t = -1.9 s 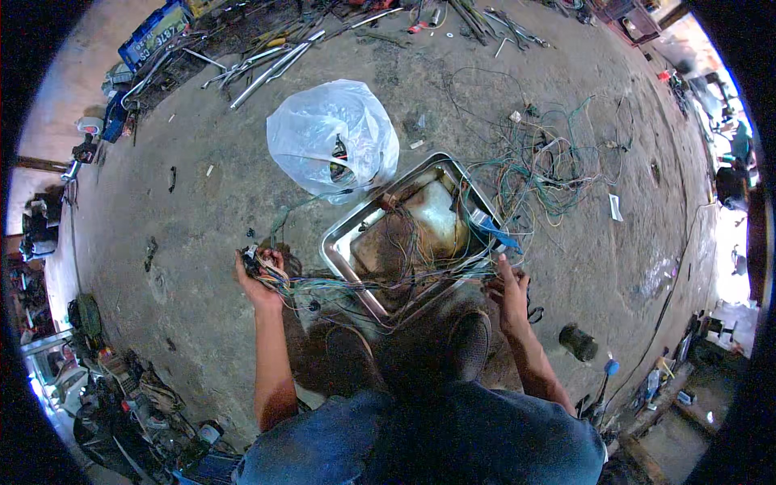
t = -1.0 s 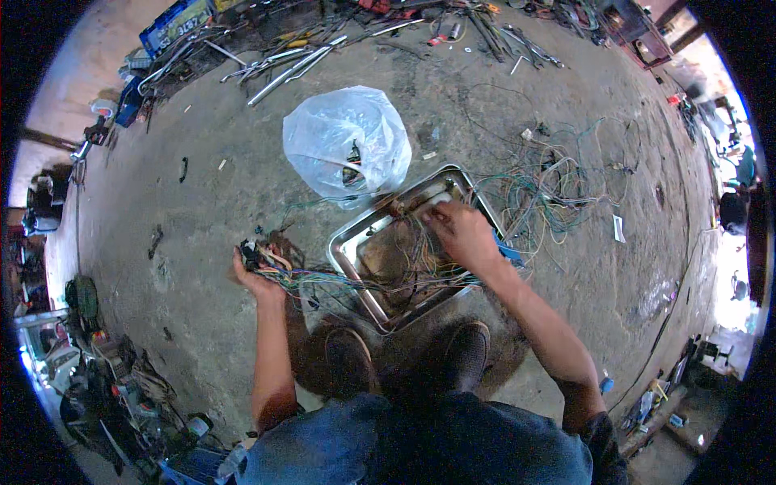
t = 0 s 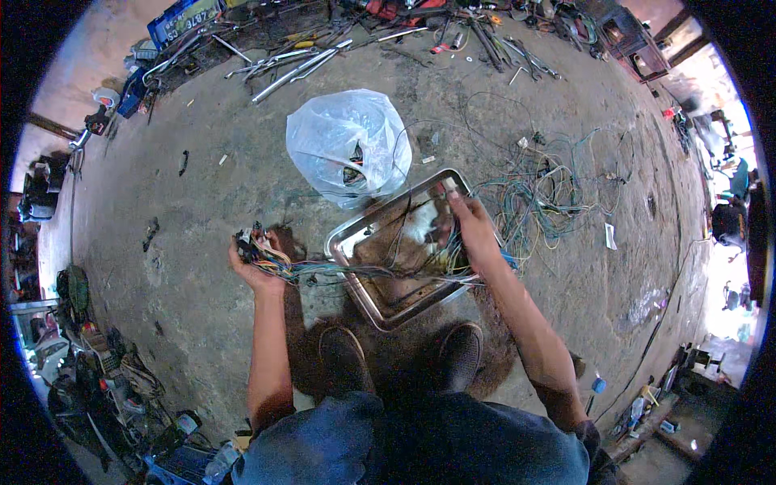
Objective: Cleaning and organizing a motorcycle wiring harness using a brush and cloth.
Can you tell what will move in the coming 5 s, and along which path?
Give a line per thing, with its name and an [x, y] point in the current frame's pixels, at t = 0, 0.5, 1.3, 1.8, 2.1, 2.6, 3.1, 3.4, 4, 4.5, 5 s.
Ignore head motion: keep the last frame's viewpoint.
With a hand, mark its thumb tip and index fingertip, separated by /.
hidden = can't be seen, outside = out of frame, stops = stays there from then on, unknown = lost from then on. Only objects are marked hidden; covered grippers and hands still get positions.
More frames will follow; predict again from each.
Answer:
multicolored wiring harness: [467, 276] [463, 276] [463, 270] [454, 267] [451, 268] [467, 264] [473, 264] [473, 264] [482, 269] stops
left hand: [229, 240]/[247, 234] [229, 244]/[249, 240] [234, 239]/[249, 229] [241, 271]/[263, 267] [308, 288]/[308, 280] [461, 275]/[455, 247] [459, 276]/[447, 268] [457, 276]/[447, 263] [456, 274]/[449, 260] [454, 273]/[448, 264] [444, 275]/[441, 262]
right hand: [455, 195]/[448, 207] [398, 227]/[382, 221] [466, 287]/[458, 258] [456, 271]/[445, 252] [454, 272]/[453, 262] [476, 282]/[474, 266] [485, 194]/[490, 173] [485, 202]/[490, 188] [584, 211]/[579, 201] [608, 182]/[608, 181] [649, 151]/[653, 169]

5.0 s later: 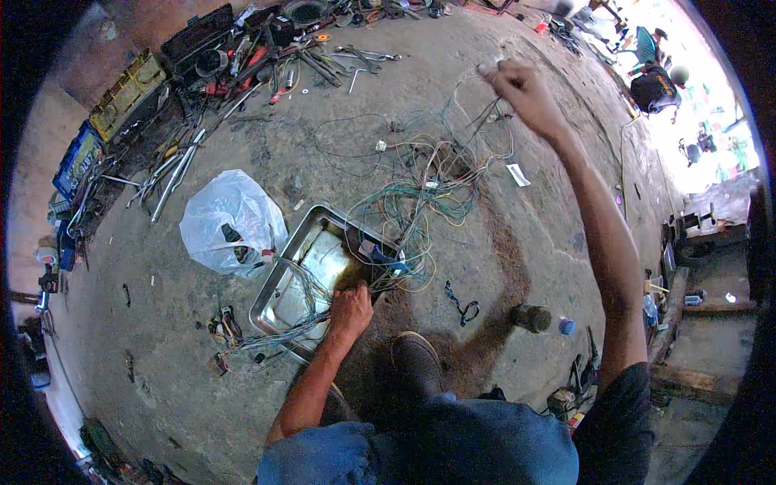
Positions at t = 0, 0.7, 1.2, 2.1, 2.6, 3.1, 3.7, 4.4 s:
thin black loose wire: [339, 137] [339, 137] [339, 137] [339, 137] [339, 137] [339, 137] [339, 137] [392, 183]
left hand: [368, 295]/[361, 285] [371, 296]/[362, 284] [388, 309]/[366, 287] [377, 298]/[368, 288] stops
right hand: [481, 76]/[504, 90] [489, 99]/[479, 90] [458, 161]/[460, 175] [563, 81]/[569, 86] [532, 113]/[534, 102] [475, 254]/[474, 243] [438, 229]/[438, 219] [411, 218]/[422, 206]

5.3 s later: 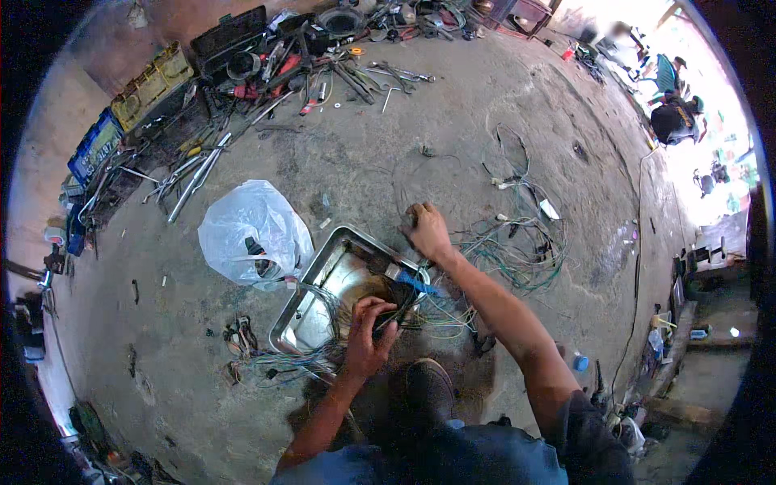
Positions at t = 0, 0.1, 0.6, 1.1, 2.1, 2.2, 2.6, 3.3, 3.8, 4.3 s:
thin black loose wire: [410, 204] [408, 206] [414, 242] [433, 265] hidden hidden hidden [252, 405] [239, 394] hidden
left hand: [395, 325]/[389, 307] [393, 324]/[388, 309] [391, 248]/[396, 237] [427, 248]/[438, 237] [380, 293]/[393, 276] [378, 295]/[390, 277] [360, 296]/[383, 282] [243, 396]/[274, 390] [227, 396]/[255, 386] [212, 362]/[227, 357]
right hand: [404, 231]/[413, 212] [401, 223]/[409, 212] [425, 249]/[425, 248] [440, 262]/[436, 271] [376, 423]/[357, 396] [349, 450]/[325, 427] outside [353, 329]/[339, 303] [414, 334]/[397, 309] [421, 324]/[407, 301]

